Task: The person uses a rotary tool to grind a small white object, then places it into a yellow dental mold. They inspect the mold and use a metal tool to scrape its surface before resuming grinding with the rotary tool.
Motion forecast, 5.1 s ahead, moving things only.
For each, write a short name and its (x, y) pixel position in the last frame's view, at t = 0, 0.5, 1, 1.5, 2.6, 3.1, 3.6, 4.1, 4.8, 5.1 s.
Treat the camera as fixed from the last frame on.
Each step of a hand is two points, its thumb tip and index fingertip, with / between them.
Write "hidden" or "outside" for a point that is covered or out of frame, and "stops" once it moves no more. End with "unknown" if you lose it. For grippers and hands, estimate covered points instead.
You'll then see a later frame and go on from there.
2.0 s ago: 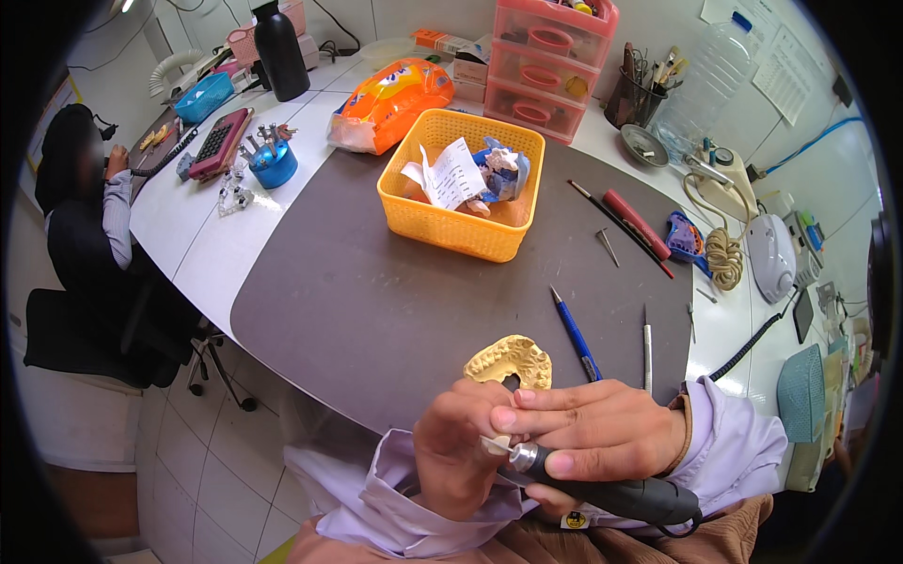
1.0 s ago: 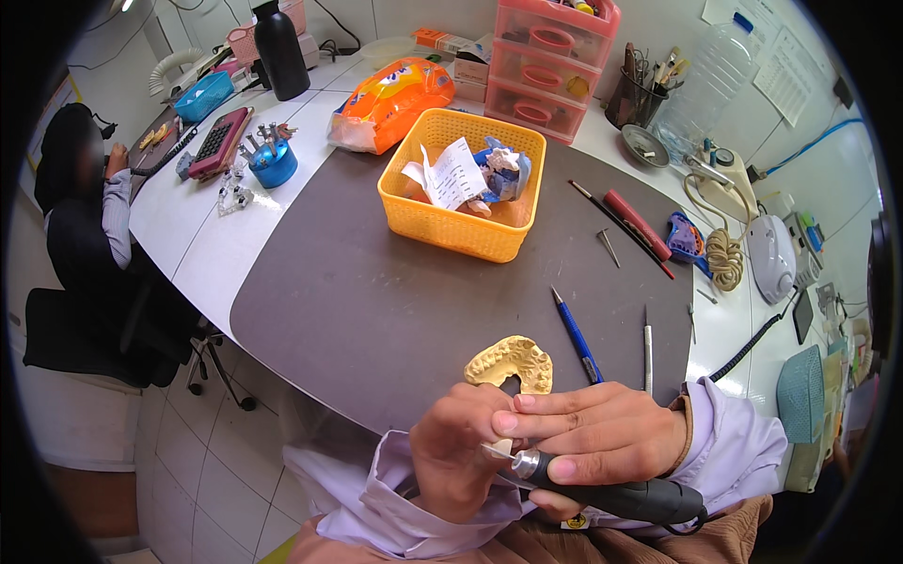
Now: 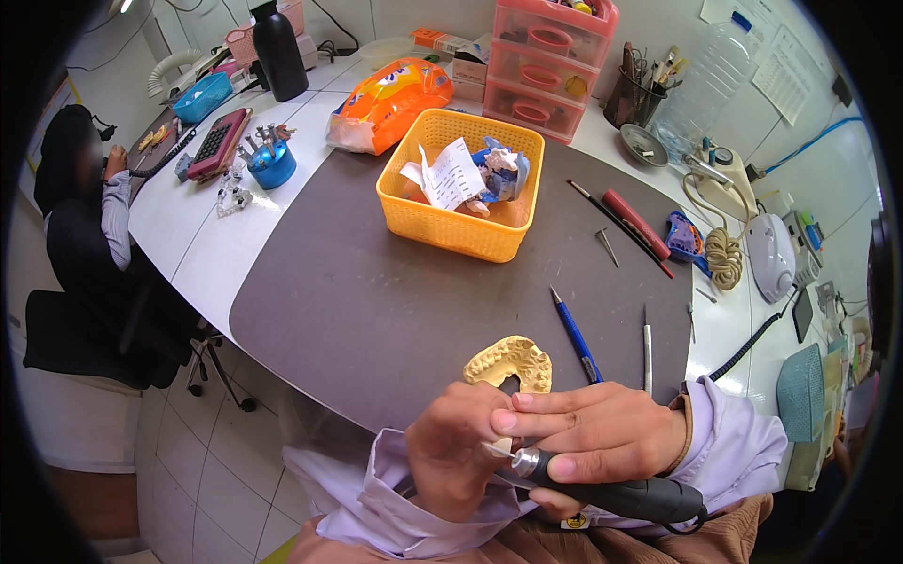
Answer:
black rotary handpiece: (607, 492) (613, 488) (604, 498) (601, 513) (599, 518) (601, 518) (601, 516) (607, 515) (590, 541) (592, 542)
small white dental crown: (498, 447) (501, 447) (495, 453) (499, 464) (496, 469) (493, 472) (493, 474) (493, 477) (469, 501) (470, 502)
left hand: (507, 444)/(494, 426) (506, 443)/(496, 427) (503, 441)/(475, 435) (508, 455)/(477, 450) (514, 460)/(469, 460) (509, 463)/(468, 463) (505, 464)/(467, 463) (513, 470)/(462, 469) (555, 527)/(437, 493) (548, 521)/(436, 493)
right hand: (526, 490)/(548, 460) (533, 490)/(558, 453) (532, 500)/(551, 468) (529, 505)/(549, 488) (522, 505)/(540, 492) (525, 509)/(546, 497) (525, 506)/(544, 496) (531, 513)/(550, 498) (517, 533)/(529, 523) (511, 533)/(533, 523)

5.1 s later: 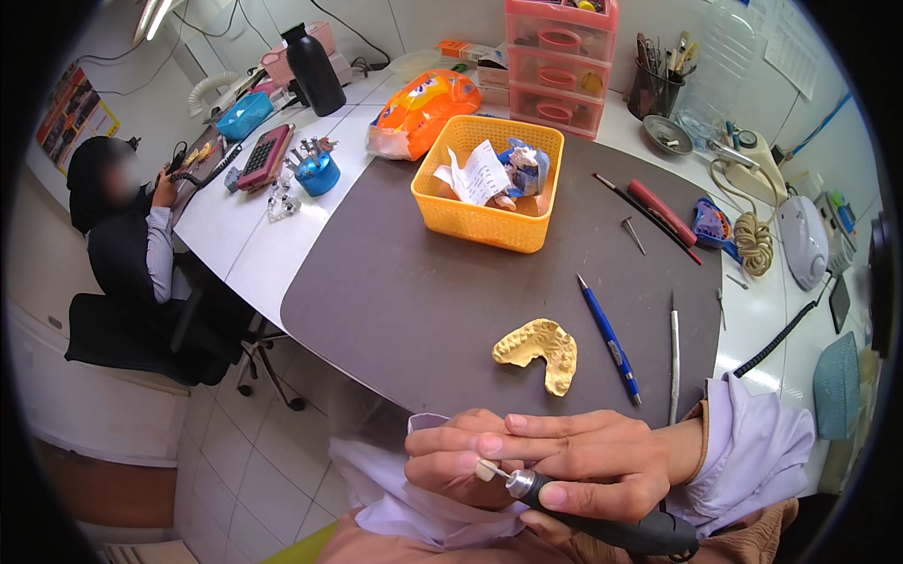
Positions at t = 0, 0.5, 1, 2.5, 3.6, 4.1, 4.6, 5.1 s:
black rotary handpiece: (600, 519) (601, 517) (601, 524) (613, 486) (624, 490) (584, 531) (668, 443) (654, 426)
small white dental crown: (485, 470) (487, 476) (488, 471) (482, 431) (508, 449) (527, 453) (406, 364) (420, 397)
left hand: (559, 495)/(454, 459) (547, 492)/(451, 457) (517, 480)/(465, 458) (485, 436)/(476, 420) (511, 453)/(504, 437) (526, 455)/(530, 438) (407, 374)/(392, 377) (440, 364)/(429, 364)
right hand: (523, 505)/(539, 490) (523, 506)/(540, 486) (524, 510)/(543, 494) (541, 495)/(555, 458) (559, 495)/(592, 465) (566, 521)/(587, 534) (590, 439)/(652, 392) (592, 423)/(625, 370)

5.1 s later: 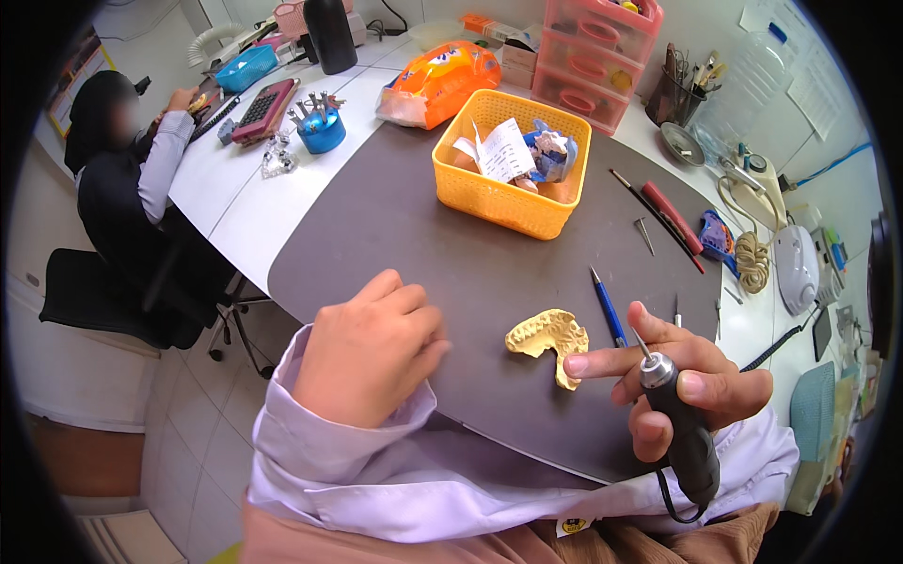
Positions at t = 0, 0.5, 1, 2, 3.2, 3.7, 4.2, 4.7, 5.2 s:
black rotary handpiece: (681, 426) (649, 474) (632, 506) (614, 486) (600, 504) (605, 505) stops
small white dental crown: (422, 384) (447, 432) (476, 455) (497, 433) (509, 451) stops
left hand: (440, 347)/(429, 346) (465, 435)/(440, 418) (490, 456)/(471, 441) (512, 435)/(489, 424) (514, 435)/(489, 436) (523, 439)/(489, 436) (526, 443)/(489, 443) stops
right hand: (613, 420)/(664, 369) (610, 469)/(603, 456) (562, 501)/(586, 478) (543, 489)/(566, 447) (537, 497)/(552, 474) (542, 495)/(556, 478) (542, 498)/(549, 480) (549, 501)/(554, 485) (547, 502)/(551, 489)

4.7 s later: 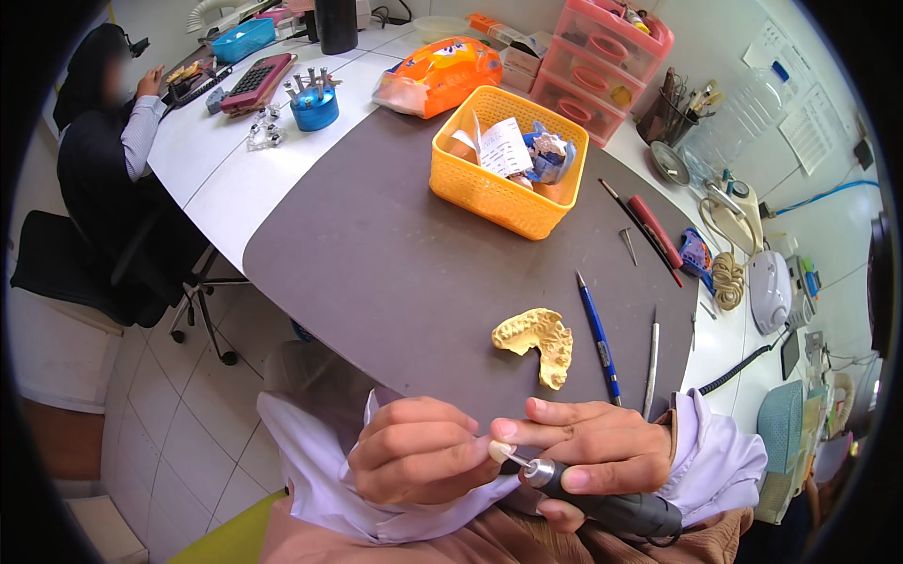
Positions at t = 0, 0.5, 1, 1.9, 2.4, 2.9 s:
left hand: (508, 441)/(481, 440) (507, 440)/(484, 437) (504, 436)/(488, 438) (485, 440)/(484, 451) (488, 441)/(485, 451) (485, 433)/(484, 447)
right hand: (539, 497)/(557, 477) (537, 498)/(556, 481) (539, 496)/(554, 478) (545, 495)/(568, 477) (553, 490)/(576, 479) (555, 487)/(566, 479)

